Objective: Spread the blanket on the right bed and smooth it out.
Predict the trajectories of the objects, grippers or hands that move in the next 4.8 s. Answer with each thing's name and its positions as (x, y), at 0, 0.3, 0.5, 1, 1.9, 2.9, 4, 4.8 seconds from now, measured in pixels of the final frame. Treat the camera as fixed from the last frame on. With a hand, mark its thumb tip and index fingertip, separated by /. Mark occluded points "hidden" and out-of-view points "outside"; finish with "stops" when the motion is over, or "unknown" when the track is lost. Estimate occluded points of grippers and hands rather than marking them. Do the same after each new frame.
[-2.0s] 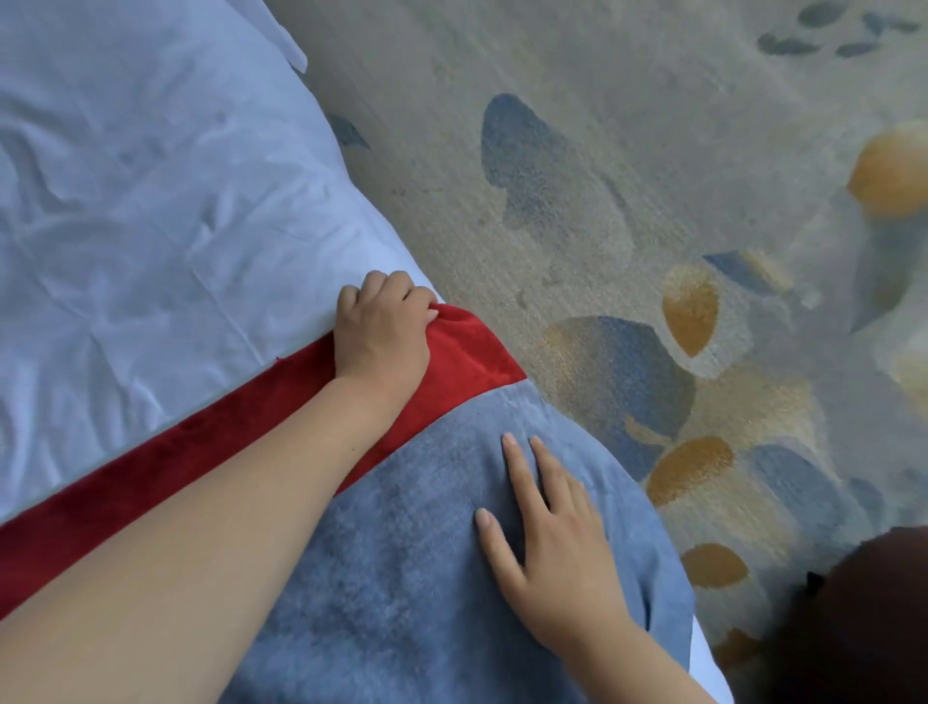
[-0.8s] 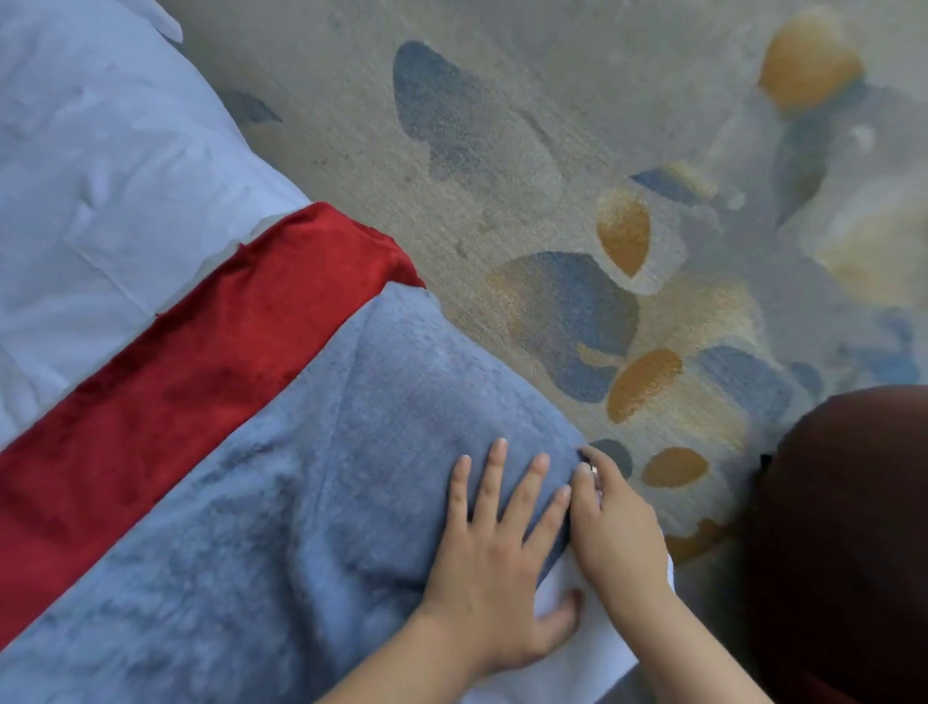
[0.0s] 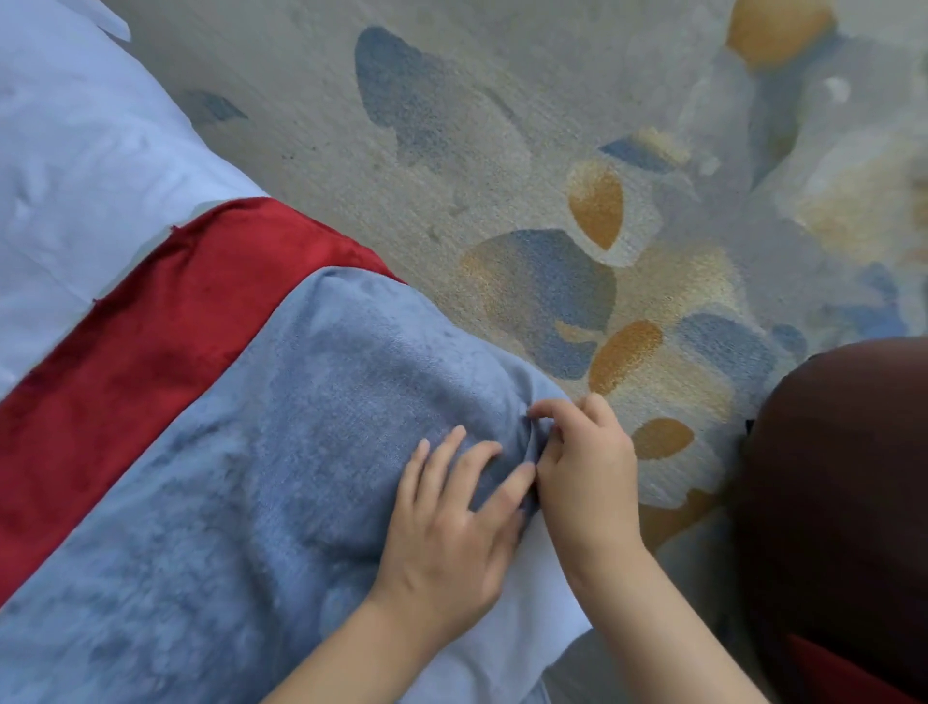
blue-gray blanket with red stripe: (203, 508) (192, 533) (169, 548) (12, 670) outside outside outside outside
left hand: (513, 505)/(515, 467) (514, 564)/(521, 501) (473, 543)/(505, 527) (305, 695)/(344, 648) outside/(290, 698) outside outside outside
right hand: (557, 429)/(533, 412) (551, 471)/(538, 440) (532, 549)/(515, 530) (366, 638)/(354, 642) (384, 684)/(364, 664) (452, 693)/(421, 679) outside outside

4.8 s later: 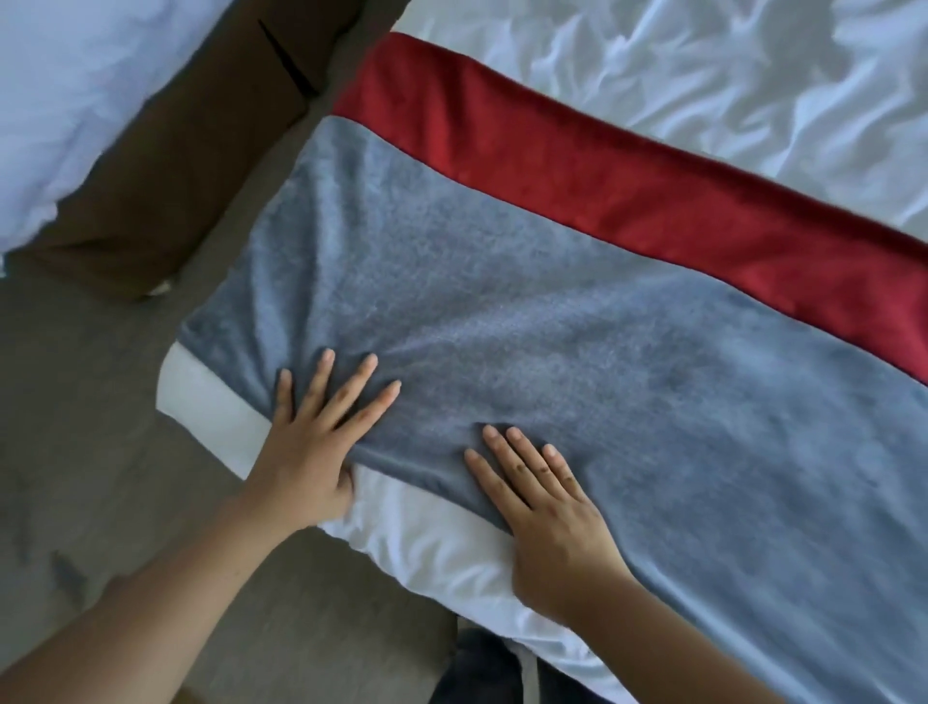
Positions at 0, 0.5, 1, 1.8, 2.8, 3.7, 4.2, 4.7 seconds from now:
blue-gray blanket with red stripe: (624, 363) (784, 404) outside outside (916, 410) (767, 391) (789, 372) (776, 295)
left hand: (348, 467)/(391, 385) (711, 461)/(723, 397) outside outside (761, 359)/(768, 295) (592, 432)/(596, 367) (728, 336)/(760, 266) (666, 206)/(656, 145)
right hand: (524, 536)/(479, 449) (770, 511)/(761, 446) outside outside outside (882, 599)/(913, 548) (712, 379)/(731, 311) (776, 240)/(810, 202)

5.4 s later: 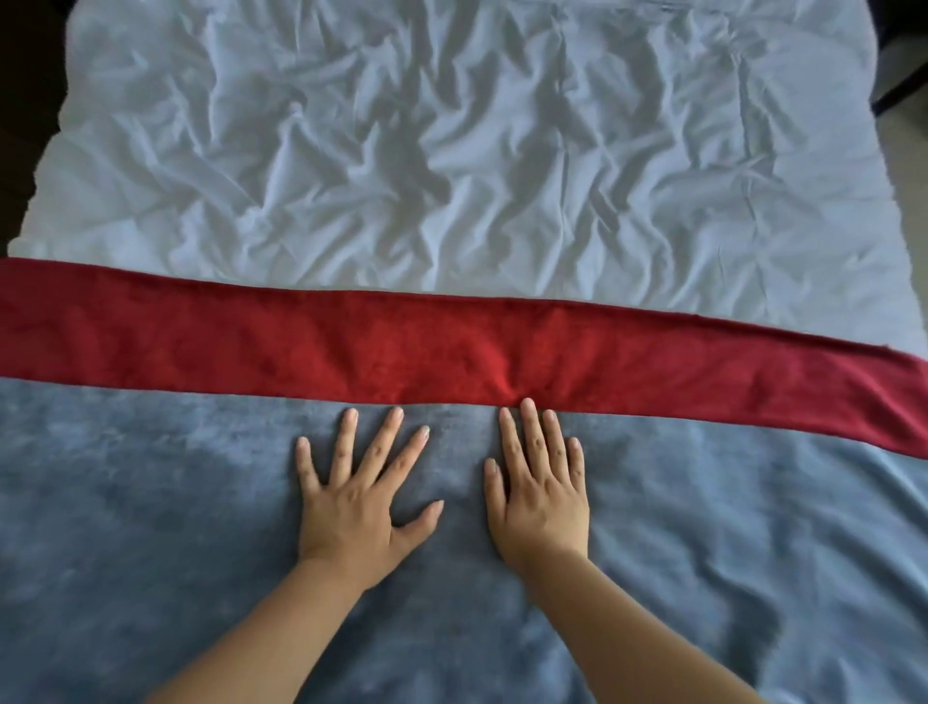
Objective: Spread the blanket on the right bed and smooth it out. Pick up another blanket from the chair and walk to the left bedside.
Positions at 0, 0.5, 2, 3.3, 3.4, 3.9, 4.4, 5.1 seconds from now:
blue-gray blanket with red stripe: (457, 501) (557, 568) stops
left hand: (437, 507)/(417, 434) outside unknown
right hand: (494, 463)/(510, 412) outside unknown

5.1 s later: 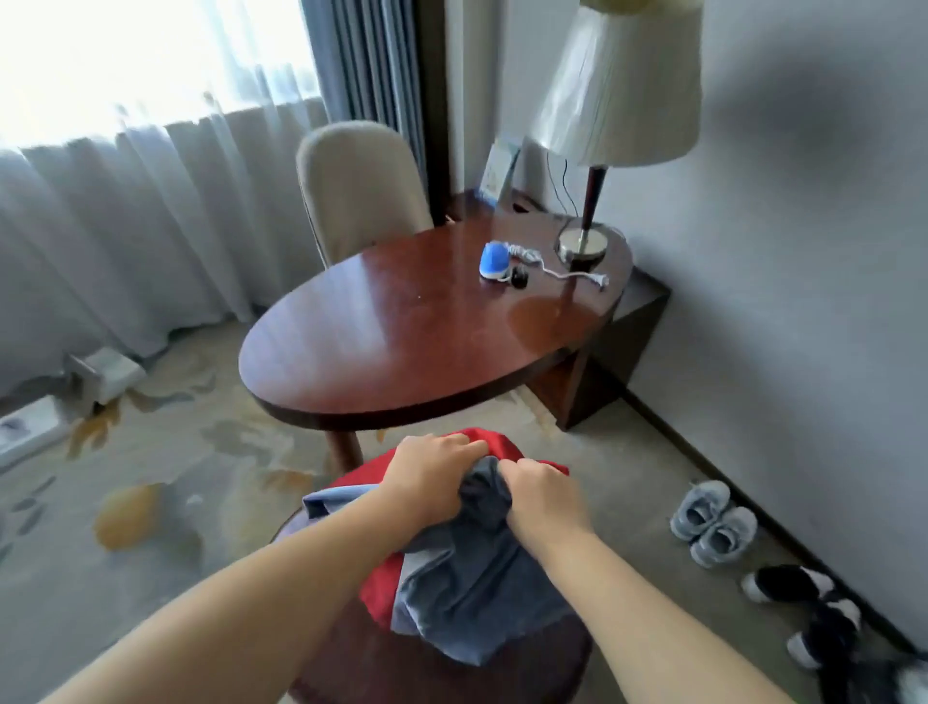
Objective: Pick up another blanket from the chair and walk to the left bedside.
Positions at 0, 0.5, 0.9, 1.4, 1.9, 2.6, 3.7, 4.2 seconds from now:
blue-gray blanket with red stripe: (464, 552) (543, 458) (485, 566) outside hidden hidden hidden hidden
left hand: (457, 488)/(475, 462) (563, 291)/(613, 232) (497, 311)/(539, 263) outside unknown
right hand: (516, 495)/(504, 484) (624, 334)/(606, 190) (550, 339)/(530, 302) outside unknown

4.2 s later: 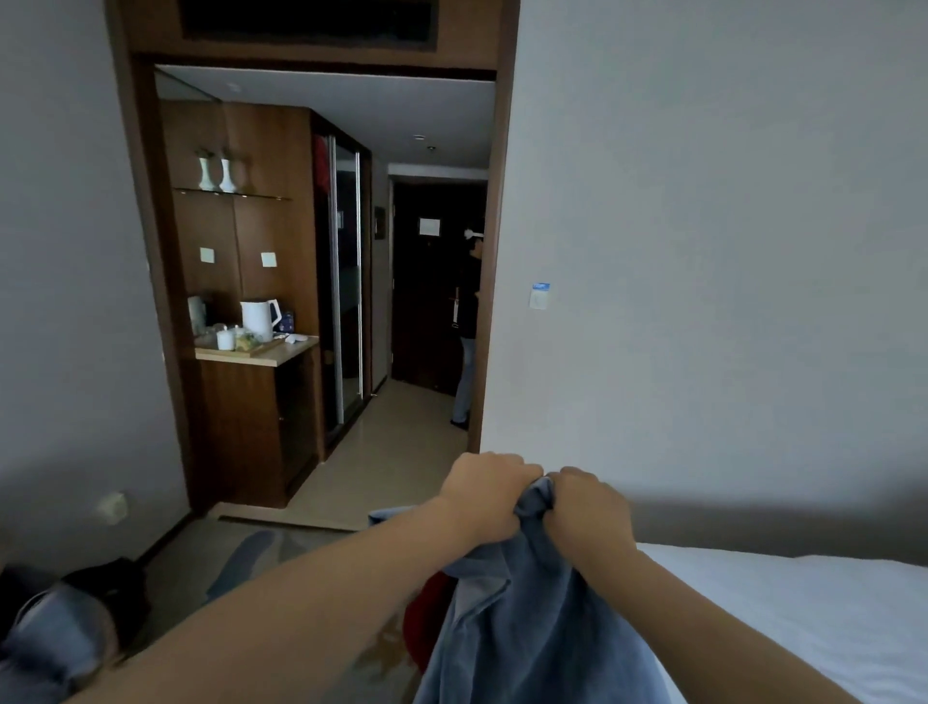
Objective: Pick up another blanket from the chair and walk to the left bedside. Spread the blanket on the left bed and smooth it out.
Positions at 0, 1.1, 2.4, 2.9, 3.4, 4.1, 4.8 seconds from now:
blue-gray blanket with red stripe: (529, 617) (779, 526) outside outside outside outside outside
left hand: (519, 502)/(526, 486) (831, 484)/(838, 471) (861, 497)/(874, 490) (748, 675)/(792, 691) outside (703, 671)/(718, 683) (713, 612)/(720, 620)
right hand: (548, 497)/(547, 501) (854, 492)/(857, 489) outside outside outside (697, 701)/(731, 691) outside

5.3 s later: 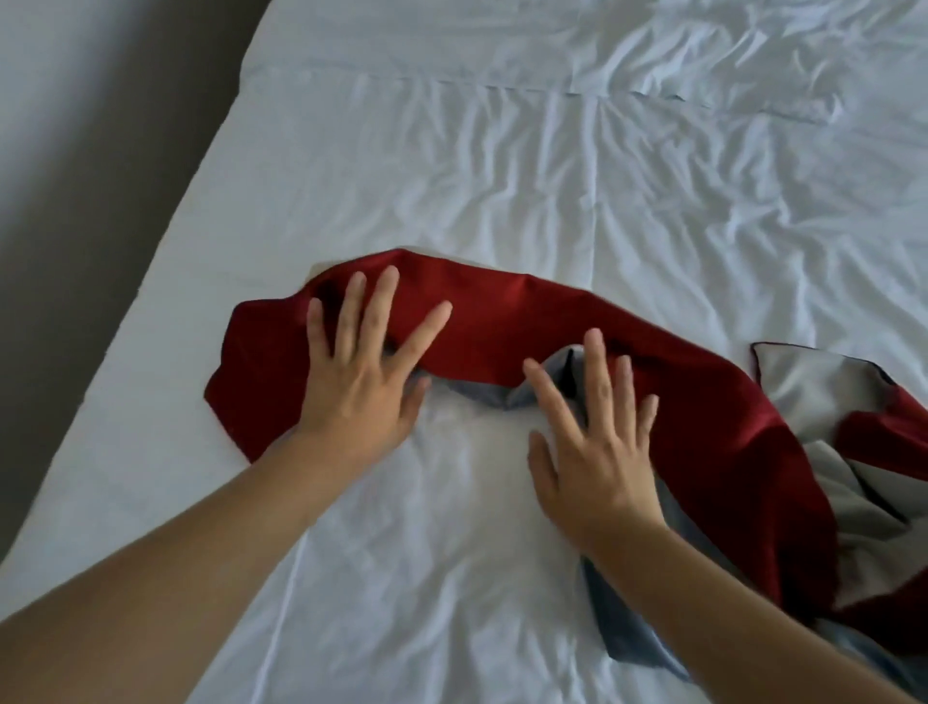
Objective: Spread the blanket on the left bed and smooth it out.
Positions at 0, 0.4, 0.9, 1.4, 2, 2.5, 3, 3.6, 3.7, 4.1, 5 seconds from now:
blue-gray blanket with red stripe: (682, 421) (664, 424) (624, 541) outside outside (630, 572) (632, 500) (624, 618) (607, 637) (503, 626) (98, 553)
left hand: (423, 379)/(433, 299) (376, 428)/(423, 369) (167, 526)/(234, 489) (118, 648)/(156, 637) outside/(480, 651) (381, 470)/(439, 419) (486, 632)/(483, 555) outside outside/(341, 695) outside/(313, 668) outside
right hand: (540, 440)/(532, 362) (556, 495)/(547, 420) (590, 689)/(550, 643) outside outside (634, 457)/(595, 422) (554, 647)/(549, 568) outside outside outside/(248, 678) (17, 517)/(31, 502)

